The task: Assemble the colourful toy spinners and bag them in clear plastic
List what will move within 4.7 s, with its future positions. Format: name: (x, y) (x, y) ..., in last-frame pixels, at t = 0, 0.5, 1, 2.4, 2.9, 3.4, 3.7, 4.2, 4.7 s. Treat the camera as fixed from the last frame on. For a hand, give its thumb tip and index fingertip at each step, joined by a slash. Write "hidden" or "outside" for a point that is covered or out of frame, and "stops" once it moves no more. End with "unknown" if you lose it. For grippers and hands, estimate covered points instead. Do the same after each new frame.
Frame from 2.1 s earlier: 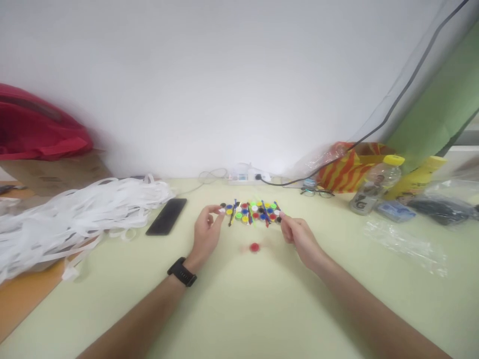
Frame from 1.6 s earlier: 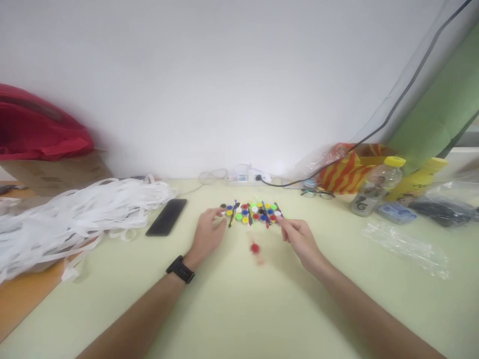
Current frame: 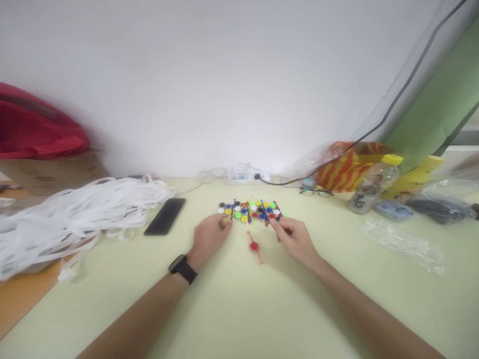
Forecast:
red toy spinner: (254, 246) (254, 246) (254, 246) (254, 246) (252, 241) (271, 248) (282, 253) (290, 248) (300, 249)
yellow spinner base: (228, 211) (228, 211) (228, 211) (226, 219) (227, 243) (250, 250) (251, 248) (257, 247) (256, 247)
yellow spinner arrow: hidden hidden (213, 207) (216, 213) (222, 235) (241, 239) (242, 238) (246, 237) (244, 235)
left hand: (229, 223)/(229, 222) (223, 218)/(223, 221) (212, 211)/(216, 204) (205, 212)/(211, 212) (213, 217)/(215, 225) (230, 228)/(236, 231) (231, 228)/(238, 230) (234, 233)/(241, 233) (231, 228)/(236, 230)
right hand: (272, 221)/(283, 242) (271, 223)/(283, 243) (271, 225)/(286, 243) (268, 230)/(282, 246) (258, 255)/(257, 261) (269, 242)/(286, 253) (281, 239)/(293, 247) (291, 248)/(294, 246) (303, 246)/(294, 243)

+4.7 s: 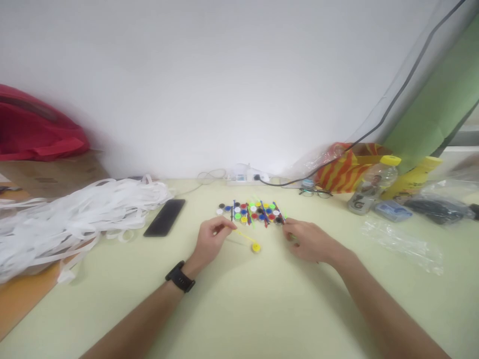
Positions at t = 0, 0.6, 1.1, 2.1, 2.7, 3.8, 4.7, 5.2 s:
red toy spinner: (299, 250) (310, 250) (316, 240) stops
yellow spinner arrow: (244, 235) (247, 233) (252, 231) (254, 232) (255, 242) (253, 245) stops
green toy spinner: (295, 242) (307, 238) (318, 235) stops
left hand: (231, 228)/(236, 231) (241, 233)/(246, 232) (241, 232)/(246, 229) (247, 235)/(247, 232) (251, 240)/(248, 247) (256, 247)/(258, 246) (259, 261)/(262, 245) (239, 228)/(244, 223)
right hand: (302, 246)/(294, 243) (314, 234)/(304, 234) (266, 237)/(266, 228) (273, 219)/(273, 227) (263, 239)/(264, 241) (260, 245)/(264, 247) (265, 237)/(267, 244) (279, 212)/(293, 234)

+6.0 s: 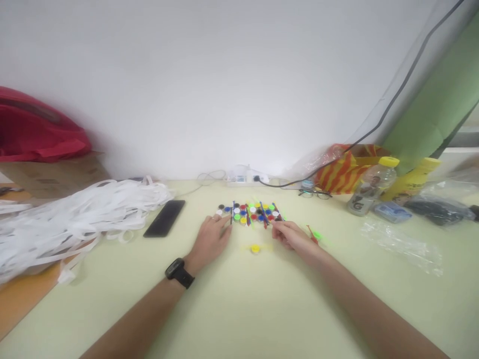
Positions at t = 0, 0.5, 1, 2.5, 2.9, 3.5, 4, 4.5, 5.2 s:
black spinner base: (221, 206) (221, 206) (221, 206) (221, 206) (221, 206) (221, 215) (222, 215) (234, 228) (259, 257)
black spinner arrow: (231, 214) (224, 227) (218, 222) (211, 213) (211, 213) (209, 218) (215, 220) (211, 224) (241, 259)
left hand: (229, 227)/(233, 217) (226, 227)/(228, 226) (221, 220)/(223, 221) (210, 214)/(213, 210) (209, 215)/(214, 212) (200, 216)/(209, 218) (229, 223)/(222, 212) (218, 222)/(217, 231) (255, 251)/(249, 258)
right hand: (270, 222)/(275, 238) (270, 222)/(273, 239) (269, 223)/(273, 240) (269, 222)/(272, 240) (269, 223)/(272, 240) (270, 224)/(272, 240) (270, 224)/(272, 240) (256, 252)/(251, 243) (304, 237)/(299, 236)

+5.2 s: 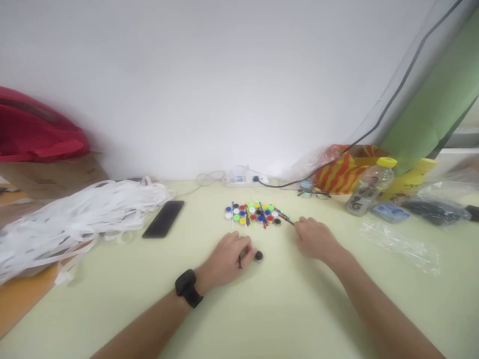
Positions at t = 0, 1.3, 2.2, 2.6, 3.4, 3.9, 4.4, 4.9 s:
black spinner arrow: (240, 259) (240, 250) (242, 243) (242, 243) (253, 251) (258, 247) stops
left hand: (255, 251)/(248, 258) (246, 246)/(248, 243) (239, 244)/(245, 234) (246, 240)/(246, 242) (254, 252)/(251, 255) (257, 248)/(254, 255) (257, 248)/(261, 250) (256, 250)/(260, 253)
right hand: (303, 237)/(298, 236) (283, 231)/(279, 222) (261, 251)/(257, 242) (252, 256)/(249, 248) (261, 253)/(257, 257) (264, 242)/(264, 245) stops

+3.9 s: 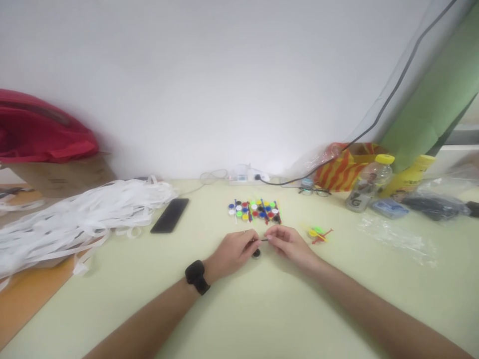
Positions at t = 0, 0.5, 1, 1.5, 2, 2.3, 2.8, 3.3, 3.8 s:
black spinner arrow: (260, 240) (259, 239) (260, 240) (259, 242) (259, 246) (255, 252) stops
left hand: (259, 241)/(257, 248) (259, 242)/(263, 243) (258, 243)/(262, 246) (259, 244)/(259, 250) (259, 246)/(259, 253) (260, 256)/(260, 253) stops
right hand: (266, 236)/(266, 239) (267, 235)/(266, 239) (266, 237)/(266, 240) (265, 239)/(265, 243) (263, 243)/(265, 249) (263, 245)/(266, 249) (269, 250)/(266, 249) stops

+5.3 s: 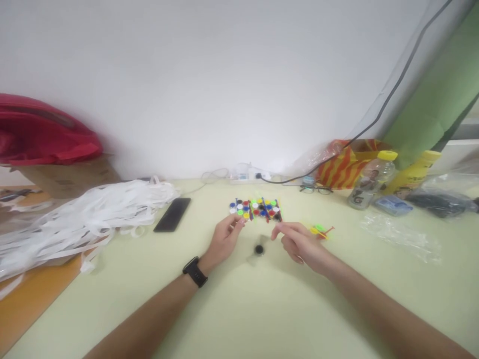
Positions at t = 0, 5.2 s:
left hand: (245, 220)/(246, 227) (261, 256)/(254, 254)

